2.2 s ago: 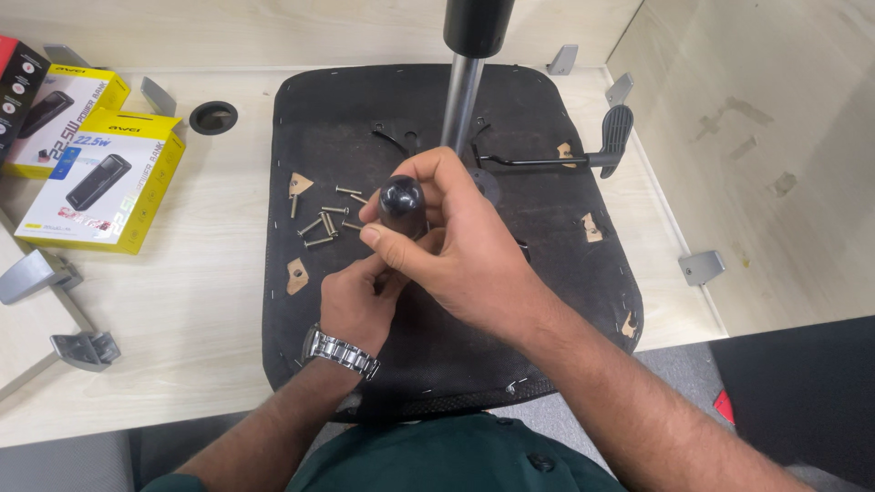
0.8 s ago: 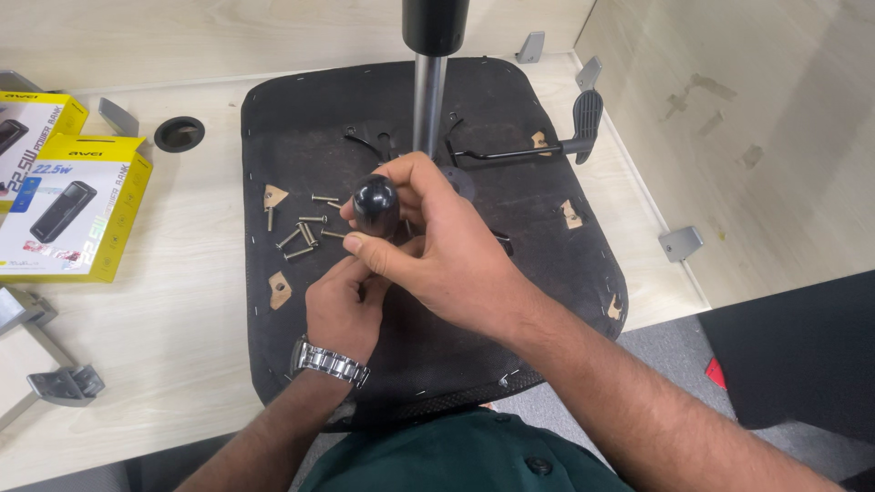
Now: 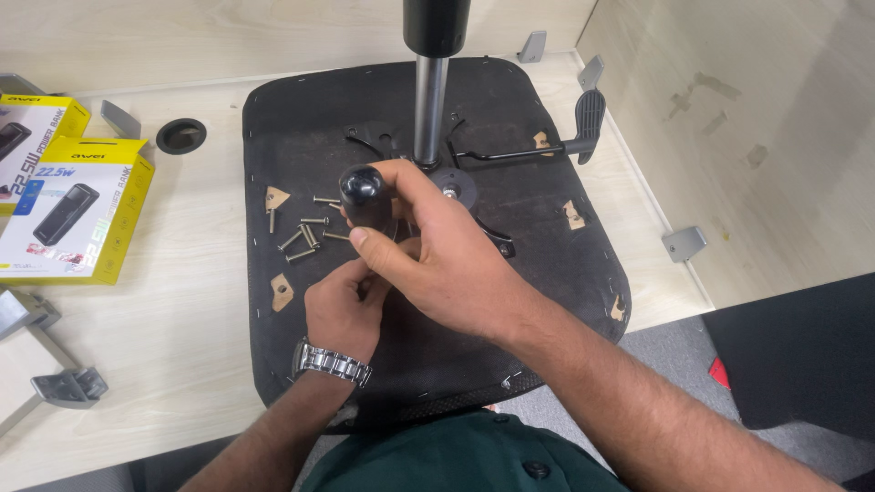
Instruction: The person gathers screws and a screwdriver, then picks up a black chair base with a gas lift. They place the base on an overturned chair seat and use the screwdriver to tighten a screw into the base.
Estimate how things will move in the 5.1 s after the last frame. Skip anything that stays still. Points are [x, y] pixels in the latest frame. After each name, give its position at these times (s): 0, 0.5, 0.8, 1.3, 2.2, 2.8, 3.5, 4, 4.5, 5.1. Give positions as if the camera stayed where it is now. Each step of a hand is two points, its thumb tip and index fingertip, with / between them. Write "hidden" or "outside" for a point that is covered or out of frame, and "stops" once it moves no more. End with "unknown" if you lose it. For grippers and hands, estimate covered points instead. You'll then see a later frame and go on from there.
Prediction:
black-handled screwdriver: [366, 204] [365, 211] [383, 217] [376, 217] [377, 217] [375, 219] [373, 209] [377, 206] [384, 208] [374, 211]
right hand: [358, 240]/[358, 200] [357, 246]/[354, 203] [344, 236]/[363, 192] [343, 245]/[365, 195] [345, 242]/[356, 201] [344, 247]/[364, 199] [367, 244]/[350, 192] [363, 244]/[350, 184] [374, 243]/[357, 195] [358, 241]/[349, 195]

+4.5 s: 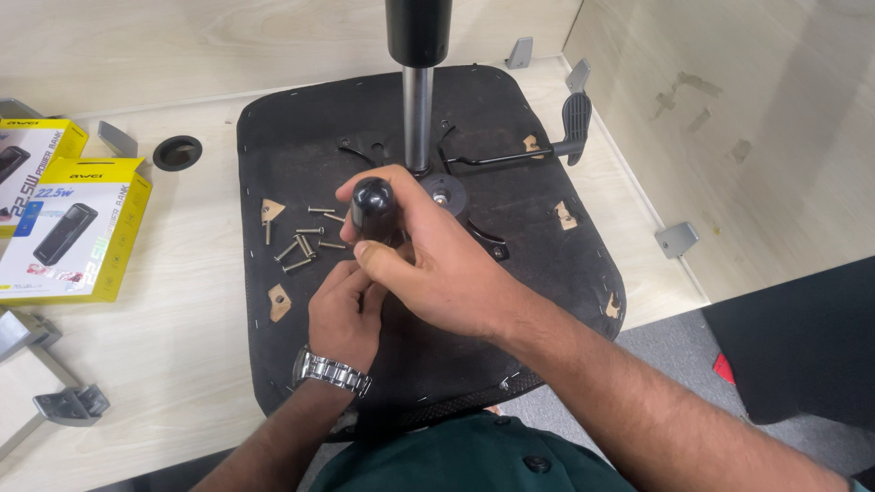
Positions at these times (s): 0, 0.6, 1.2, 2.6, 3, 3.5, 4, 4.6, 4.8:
black-handled screwdriver: [376, 215] [365, 218] [347, 224] [376, 236] [370, 251] [365, 236] [364, 236] [372, 227] [360, 220]
left hand: [384, 282]/[388, 269] [386, 283]/[383, 279] [388, 285]/[383, 274] [391, 285]/[386, 276] [391, 286]/[383, 279] [388, 289]/[382, 286] [389, 292]/[382, 292] [389, 286]/[384, 274] [387, 288]/[383, 275]
right hand: [367, 250]/[349, 203] [351, 248]/[340, 203] [345, 256]/[338, 207] [343, 261]/[351, 227] [331, 278]/[344, 238] [331, 271]/[335, 231] [337, 268]/[351, 223] [336, 254]/[337, 196] [356, 249]/[338, 196]

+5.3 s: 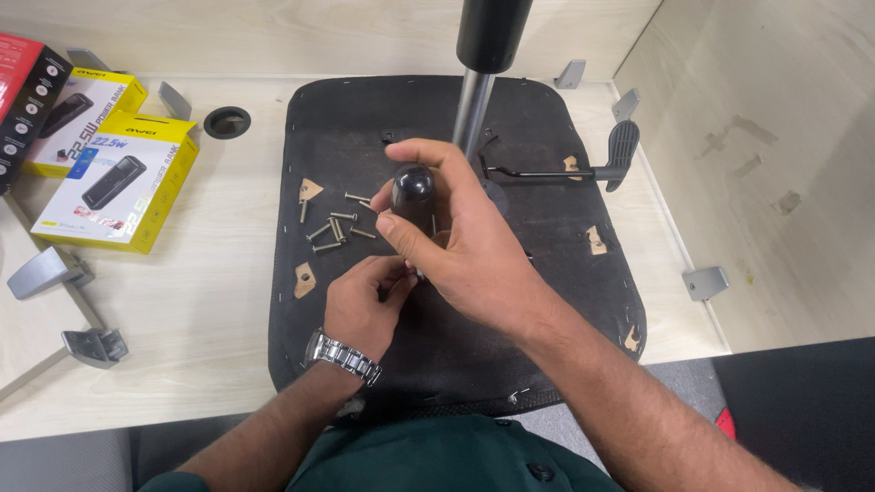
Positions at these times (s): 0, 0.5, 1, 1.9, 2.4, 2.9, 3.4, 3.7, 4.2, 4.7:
black-handled screwdriver: [413, 201] [413, 208] [417, 206] [413, 210] [395, 212] [407, 206] [413, 204] [415, 200] [416, 203] [403, 211]
right hand: [384, 224]/[395, 157] [382, 227]/[403, 184] [386, 222]/[402, 185] [385, 228]/[411, 194] [377, 239]/[379, 201] [378, 223]/[385, 193] [384, 222]/[390, 197] [385, 224]/[383, 177] [394, 229]/[388, 176] [382, 232]/[369, 192]

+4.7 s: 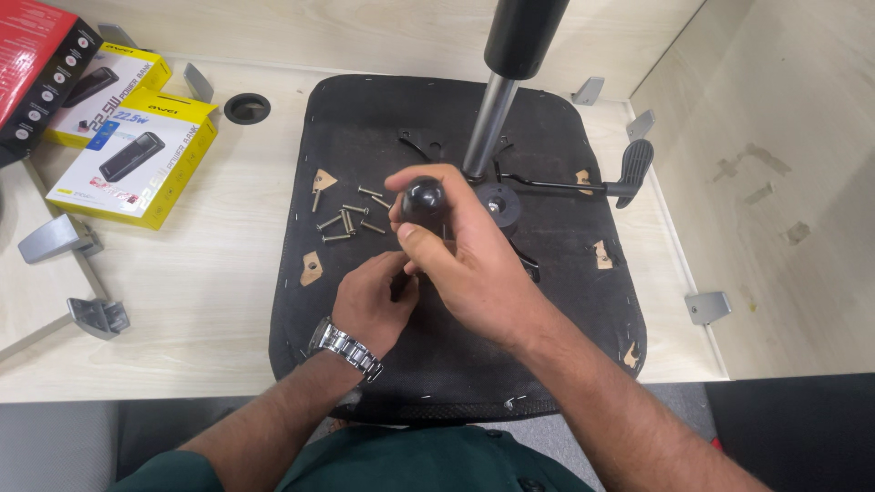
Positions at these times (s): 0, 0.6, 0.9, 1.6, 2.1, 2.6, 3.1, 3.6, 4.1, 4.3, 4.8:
black-handled screwdriver: [422, 209] [426, 210] [431, 206] [435, 202] [432, 212] [431, 215] [430, 220] [430, 210] [443, 213] [438, 216] [432, 222]
right hand: [401, 228]/[391, 188] [401, 227]/[407, 195] [404, 230]/[408, 173] [410, 221]/[418, 182] [401, 224]/[417, 197] [405, 232]/[413, 205] [412, 241]/[402, 205] [412, 230]/[401, 191] [408, 227]/[417, 178] [423, 235]/[409, 198] [412, 251]/[410, 197]

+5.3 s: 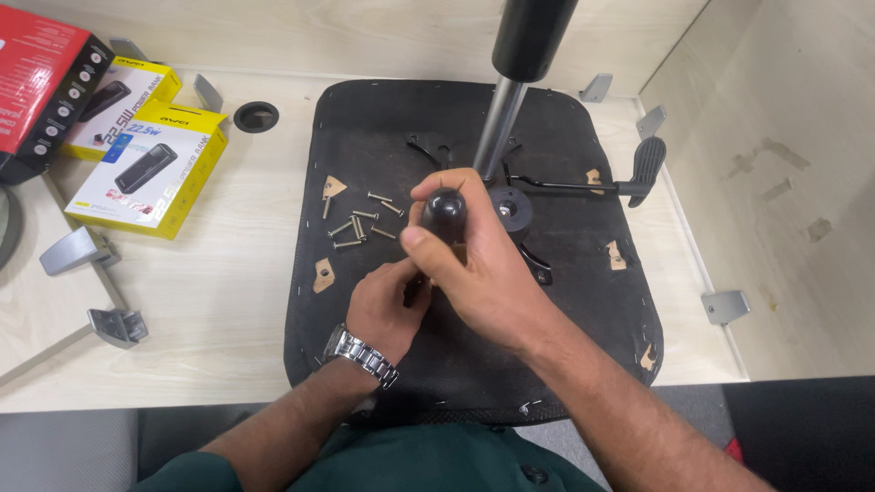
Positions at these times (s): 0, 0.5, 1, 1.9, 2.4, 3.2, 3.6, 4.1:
right hand: [411, 235]/[415, 200] [414, 225]/[420, 198] [404, 224]/[419, 194] [409, 223]/[435, 195] [414, 227]/[441, 203] [437, 233]/[423, 200] [411, 230]/[428, 195] [397, 236]/[435, 212]

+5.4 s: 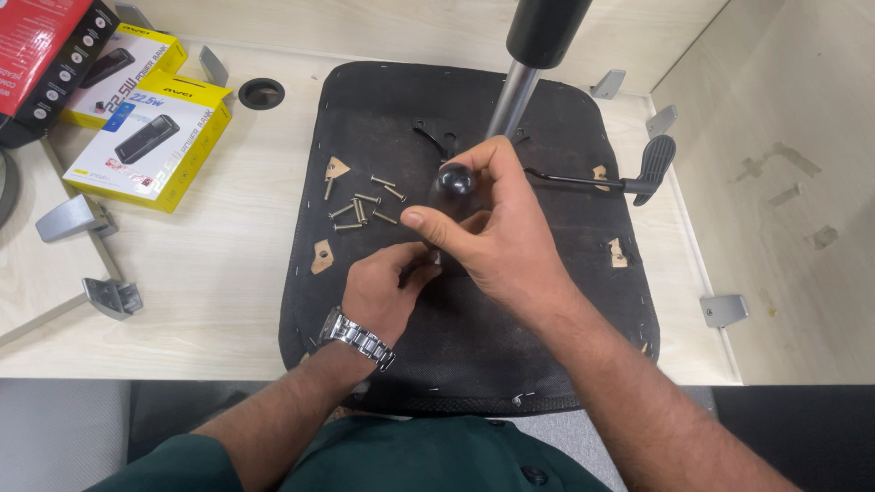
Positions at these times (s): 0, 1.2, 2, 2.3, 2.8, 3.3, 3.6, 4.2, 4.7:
right hand: [412, 215]/[448, 179] [424, 208]/[435, 169] [429, 206]/[449, 172] [420, 218]/[437, 173] [416, 212]/[454, 186] [428, 210]/[429, 158] [418, 210]/[458, 182] [424, 203]/[452, 176] [426, 212]/[441, 162]

